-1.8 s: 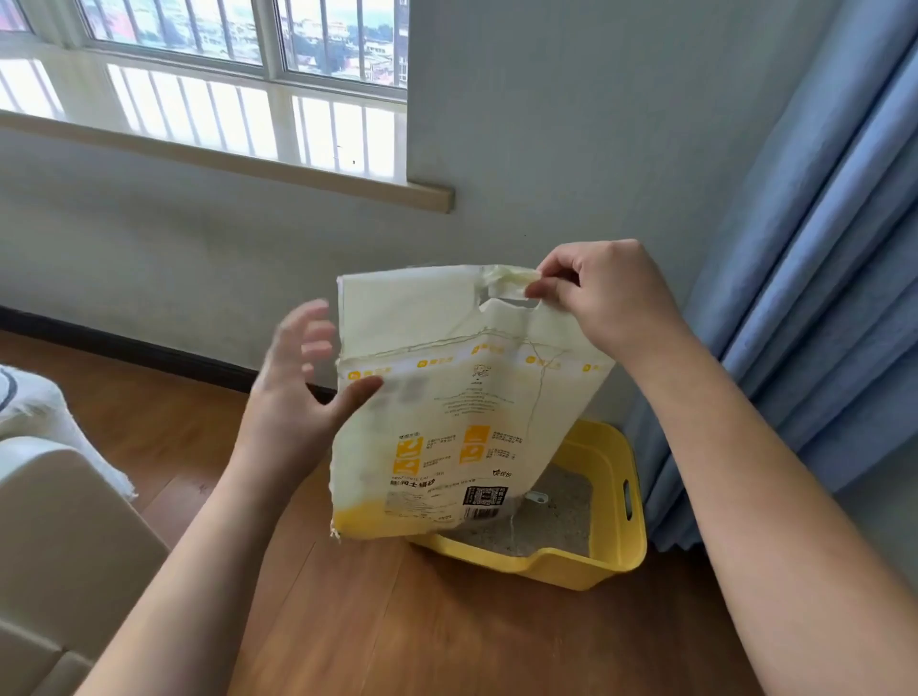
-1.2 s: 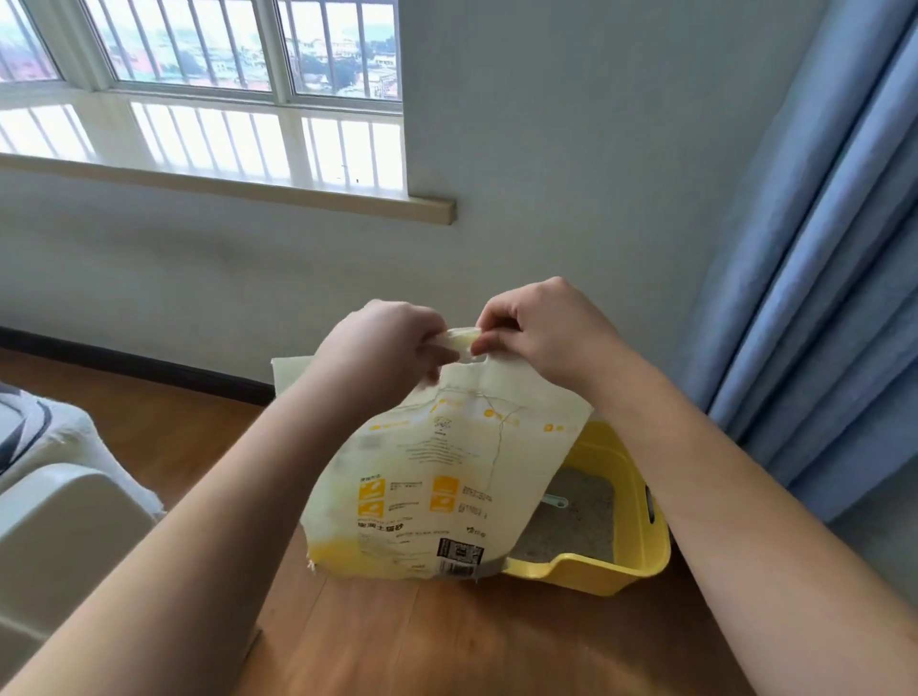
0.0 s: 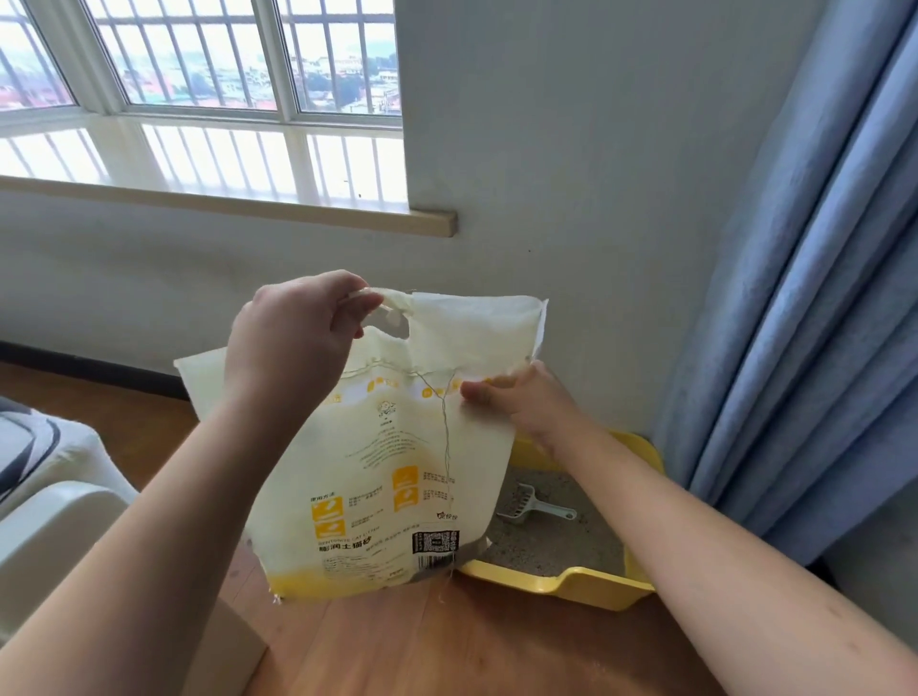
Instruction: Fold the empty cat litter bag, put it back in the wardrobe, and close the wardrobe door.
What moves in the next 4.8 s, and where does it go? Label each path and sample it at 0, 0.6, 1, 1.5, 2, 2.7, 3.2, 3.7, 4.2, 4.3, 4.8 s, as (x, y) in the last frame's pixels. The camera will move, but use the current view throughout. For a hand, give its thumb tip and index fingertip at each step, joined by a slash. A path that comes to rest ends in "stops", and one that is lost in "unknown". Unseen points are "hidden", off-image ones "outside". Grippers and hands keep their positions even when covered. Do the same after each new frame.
cream and yellow cat litter bag: (382, 445) (392, 397) (406, 365) (377, 124) hidden hidden hidden hidden hidden hidden hidden
left hand: (375, 282)/(370, 301) (321, 377)/(285, 346) (328, 356)/(319, 344) (230, 119)/(233, 130) unknown
right hand: (460, 388)/(464, 396) (468, 330)/(486, 349) (489, 327)/(495, 328) (514, 45)/(511, 132) unknown

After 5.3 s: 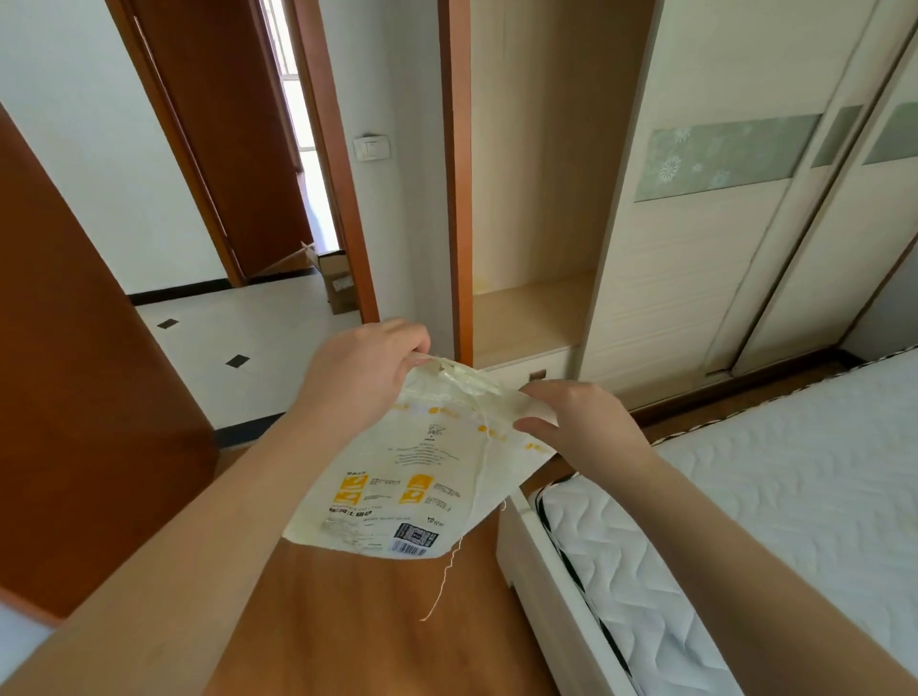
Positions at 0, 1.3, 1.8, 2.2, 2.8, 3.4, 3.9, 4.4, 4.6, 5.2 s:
cream and yellow cat litter bag: (416, 462) (523, 305) (554, 292) (564, 289) (549, 263) (547, 283) (545, 274) (550, 268) stops
left hand: (421, 347)/(420, 360) (517, 212)/(515, 217) (533, 198)/(534, 200) (558, 209)/(559, 212) (550, 198)/(553, 201) (545, 221)/(553, 219) (545, 225)/(551, 212) (547, 222)/(543, 216) (545, 224)/(536, 223) (547, 239)/(543, 245)
right hand: (515, 413)/(512, 392) (544, 235)/(546, 243) (577, 204)/(575, 216) (576, 231)/(577, 239) (569, 214)/(570, 223) (571, 231)/(573, 236) (562, 229)/(568, 222) (566, 229)/(571, 219) (565, 231)/(570, 222) (557, 245)/(569, 241)

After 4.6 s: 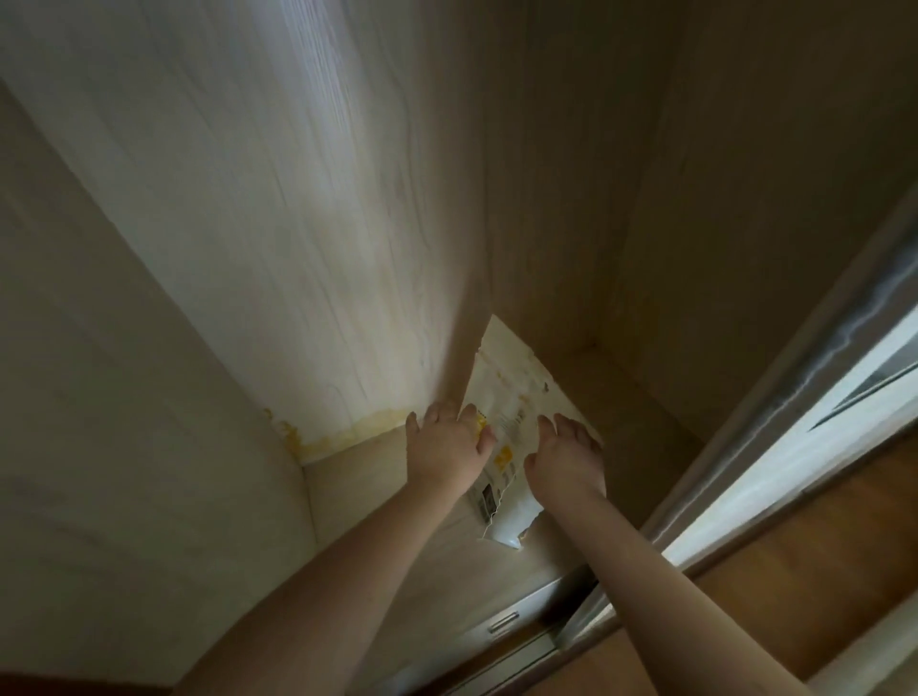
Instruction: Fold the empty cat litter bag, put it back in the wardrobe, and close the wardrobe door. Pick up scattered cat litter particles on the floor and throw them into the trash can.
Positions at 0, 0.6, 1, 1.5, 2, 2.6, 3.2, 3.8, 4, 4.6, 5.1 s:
left hand: (484, 426)/(468, 404) (484, 540)/(479, 516) outside/(431, 681) outside unknown
right hand: (534, 447)/(545, 408) (514, 559)/(544, 523) outside/(512, 680) outside unknown

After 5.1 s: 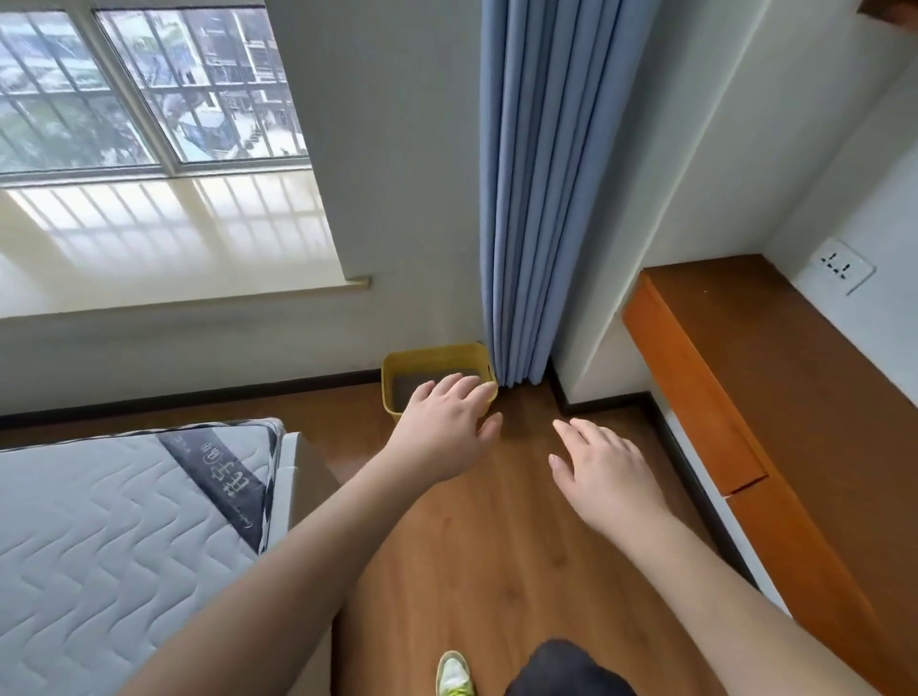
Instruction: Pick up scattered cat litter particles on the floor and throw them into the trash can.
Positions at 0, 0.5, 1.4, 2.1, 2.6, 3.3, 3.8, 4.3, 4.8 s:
left hand: (497, 408)/(494, 374) (520, 309)/(513, 294) (508, 332)/(503, 326) (481, 431)/(482, 419) (472, 427)/(478, 425) (467, 439)/(476, 439) (457, 439)/(467, 439) stops
right hand: (554, 449)/(558, 413) (549, 334)/(551, 319) (527, 347)/(534, 335) (501, 422)/(506, 407) (501, 446)/(504, 441) (482, 437)/(482, 437) (484, 440)/(485, 439) (473, 438)/(472, 438) (485, 447)/(484, 447)

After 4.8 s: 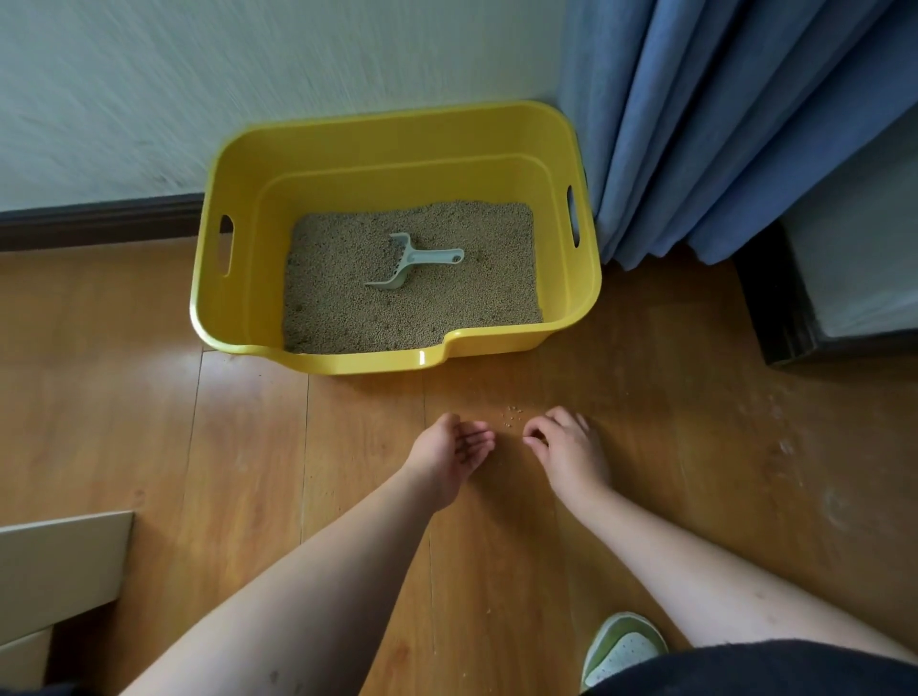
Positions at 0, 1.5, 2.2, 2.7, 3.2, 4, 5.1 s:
small bunch of cat litter particles: (512, 416) (512, 416) (469, 440) (459, 450) (466, 445) (458, 443) (453, 443)
right hand: (530, 437)/(528, 437) (531, 402)/(530, 393) (496, 413)/(495, 414) (511, 427)/(512, 422) (541, 398)/(538, 391) (527, 399)/(528, 401) (474, 420)/(473, 423)

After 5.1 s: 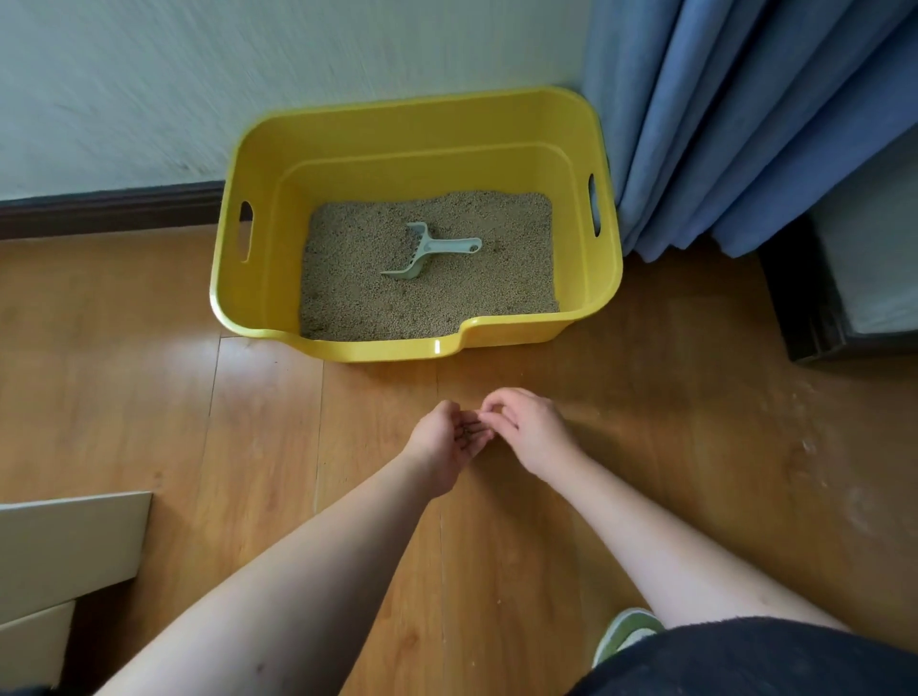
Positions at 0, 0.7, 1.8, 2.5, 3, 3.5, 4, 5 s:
small bunch of cat litter particles: (465, 433) (449, 427) (470, 421) (473, 424) (483, 426) (486, 424) (476, 428) (470, 422)
left hand: (458, 412)/(483, 418) (445, 407)/(470, 412) (467, 401)/(495, 409) (473, 402)/(498, 410) (482, 404)/(509, 412) (487, 404)/(512, 410) (477, 407)/(502, 413) (468, 403)/(497, 404)
right hand: (486, 411)/(484, 413) (515, 414)/(517, 413) (528, 396)/(531, 394) (575, 389)/(582, 399) (580, 390)/(582, 394) (573, 394)/(572, 394) (581, 396)/(583, 404) (519, 408)/(523, 399)

